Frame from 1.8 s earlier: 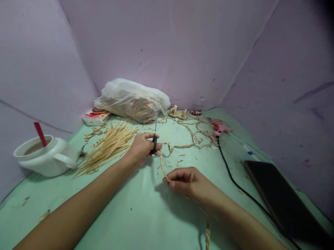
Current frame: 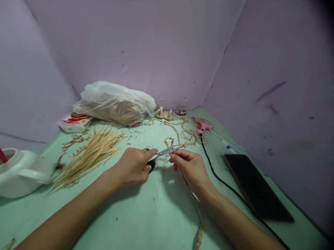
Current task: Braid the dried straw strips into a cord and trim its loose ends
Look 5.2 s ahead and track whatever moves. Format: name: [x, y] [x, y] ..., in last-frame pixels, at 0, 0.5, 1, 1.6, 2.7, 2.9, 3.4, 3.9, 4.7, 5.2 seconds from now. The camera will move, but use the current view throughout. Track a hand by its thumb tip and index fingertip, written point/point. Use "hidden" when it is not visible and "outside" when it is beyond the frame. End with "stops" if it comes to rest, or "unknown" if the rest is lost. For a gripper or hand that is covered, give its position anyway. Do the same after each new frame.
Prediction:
black-handled scissors: [159, 156] [156, 150] [159, 156] [160, 155] [160, 155] [161, 155] [157, 150] [143, 141] [161, 154] [159, 154]
braided straw cord: [173, 156] [172, 152] [174, 152] [172, 154] [174, 153] [174, 152] [174, 151] [157, 168] [174, 152] [173, 151]
left hand: [145, 166]/[158, 157] [147, 161]/[156, 152] [149, 167]/[160, 150] [150, 165]/[159, 148] [150, 166]/[160, 149] [150, 166]/[159, 149] [149, 161]/[160, 153] [157, 149]/[148, 140] [153, 165]/[158, 148] [149, 164]/[158, 150]
right hand: [170, 155]/[168, 157] [171, 152]/[171, 151] [172, 151]/[171, 147] [172, 158]/[169, 149] [172, 155]/[172, 148] [173, 153]/[173, 147] [172, 151]/[173, 148] [155, 171]/[156, 168] [174, 154]/[172, 147] [172, 153]/[172, 149]

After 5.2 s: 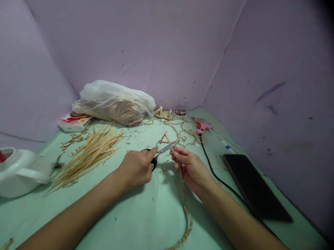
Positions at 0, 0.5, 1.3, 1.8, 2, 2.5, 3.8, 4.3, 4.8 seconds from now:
black-handled scissors: [159, 153] [150, 141] [158, 149] [145, 142] [145, 147] [138, 140] [159, 154] stops
braided straw cord: [173, 151] [171, 153] [171, 152] [158, 167] [155, 169] [153, 176] [171, 153] stops
left hand: [149, 164]/[158, 150] [150, 152]/[153, 146] [152, 164]/[162, 148] [152, 148]/[151, 144] [153, 151]/[151, 149] [150, 148]/[143, 138] [154, 165]/[161, 151] [153, 165]/[160, 148] [150, 167]/[161, 164]
right hand: [172, 153]/[172, 149] [172, 160]/[168, 149] [173, 164]/[166, 150] [166, 174]/[152, 173] [161, 173]/[153, 180] [150, 185]/[156, 189] [170, 152]/[169, 151] [169, 153]/[169, 153] [170, 152]/[169, 149]

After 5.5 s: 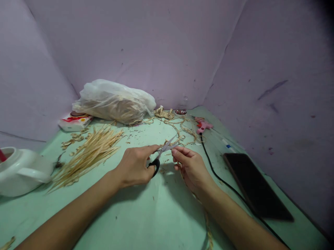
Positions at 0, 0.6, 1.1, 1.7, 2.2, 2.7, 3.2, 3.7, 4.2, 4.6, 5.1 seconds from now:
black-handled scissors: [160, 152] [160, 154] [159, 154] [149, 144] [163, 154] [159, 155] [159, 156] [145, 140] [147, 146] [146, 140] [159, 153]
braided straw cord: [173, 150] [173, 152] [172, 151] [170, 153] [173, 154] [173, 153] [172, 152] [168, 156] [152, 178] [164, 156] [171, 153]
left hand: [152, 163]/[162, 150] [149, 163]/[159, 148] [148, 164]/[161, 152] [158, 150]/[154, 144] [157, 167]/[163, 153] [152, 166]/[160, 148] [150, 165]/[161, 151] [154, 147]/[150, 139] [154, 155]/[152, 145] [153, 149]/[150, 141] [152, 165]/[159, 148]
right hand: [170, 151]/[171, 150] [170, 153]/[172, 147] [170, 153]/[171, 149] [168, 153]/[173, 148] [173, 155]/[173, 152] [172, 156]/[173, 151] [171, 154]/[172, 152] [168, 158]/[166, 153] [151, 183]/[152, 181] [162, 159]/[161, 159] [170, 153]/[169, 156]

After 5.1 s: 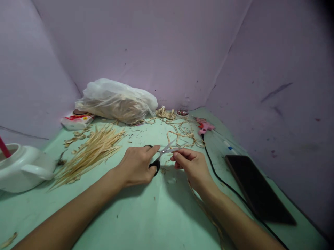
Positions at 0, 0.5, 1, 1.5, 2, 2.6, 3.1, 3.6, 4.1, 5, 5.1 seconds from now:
black-handled scissors: [161, 153] [159, 155] [154, 142] [151, 139] [158, 151] [156, 152] [156, 151] [153, 142] [162, 157] [161, 155] [162, 153]
left hand: [153, 165]/[161, 148] [147, 164]/[158, 161] [152, 155]/[157, 145] [155, 153]/[155, 141] [150, 162]/[156, 155] [143, 161]/[153, 153] [146, 160]/[154, 160] [150, 153]/[155, 147] [152, 169]/[163, 154] [151, 167]/[163, 158] [152, 165]/[164, 158]
right hand: [172, 154]/[171, 156] [173, 152]/[170, 152] [173, 152]/[172, 151] [172, 159]/[167, 149] [171, 156]/[169, 146] [172, 157]/[169, 150] [174, 156]/[170, 146] [171, 157]/[169, 152] [174, 159]/[174, 155] [171, 154]/[173, 160] [172, 155]/[172, 155]

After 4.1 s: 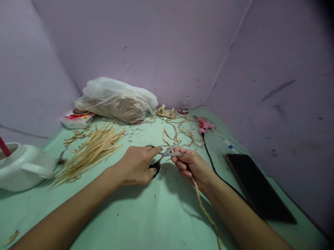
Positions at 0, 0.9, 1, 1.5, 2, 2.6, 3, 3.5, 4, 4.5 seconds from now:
black-handled scissors: [162, 156] [162, 154] [162, 152] [143, 138] [141, 135] [147, 137] [156, 143] [165, 152] [162, 152] [147, 140]
braided straw cord: [174, 152] [173, 153] [173, 152] [159, 167] [155, 171] [162, 163] [165, 159] [177, 148] [176, 149] [161, 166]
left hand: [152, 168]/[163, 153] [151, 165]/[163, 156] [152, 164]/[164, 156] [153, 145]/[148, 136] [146, 147]/[145, 136] [150, 148]/[151, 139] [157, 153]/[160, 146] [157, 165]/[161, 148] [151, 164]/[161, 156] [154, 143]/[153, 140]
right hand: [174, 158]/[174, 154] [172, 152]/[173, 158] [173, 153]/[172, 154] [161, 172]/[154, 169] [153, 176]/[152, 174] [159, 167]/[158, 164] [162, 162]/[160, 160] [175, 151]/[174, 147] [174, 149]/[174, 147] [161, 169]/[157, 165]

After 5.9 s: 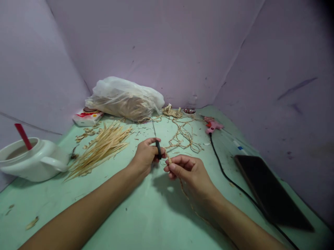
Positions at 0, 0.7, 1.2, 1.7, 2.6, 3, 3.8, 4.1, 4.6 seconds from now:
black-handled scissors: [157, 141] [170, 151] [168, 151] [168, 150] [168, 148] [169, 151] [159, 137] [158, 141] [159, 144]
braided straw cord: [170, 162] [183, 151] [183, 151] [178, 154] [182, 147] [182, 150] [181, 149] [168, 162] [166, 166]
left hand: [165, 150]/[160, 141] [161, 162]/[167, 149] [156, 161]/[166, 157] unknown
right hand: [168, 163]/[169, 162] [180, 151]/[179, 150] [181, 150]/[181, 150] [178, 161]/[174, 152] [180, 150]/[180, 149] [181, 152]/[181, 150] [179, 152]/[179, 150] [168, 166]/[169, 165] [167, 178]/[166, 173]

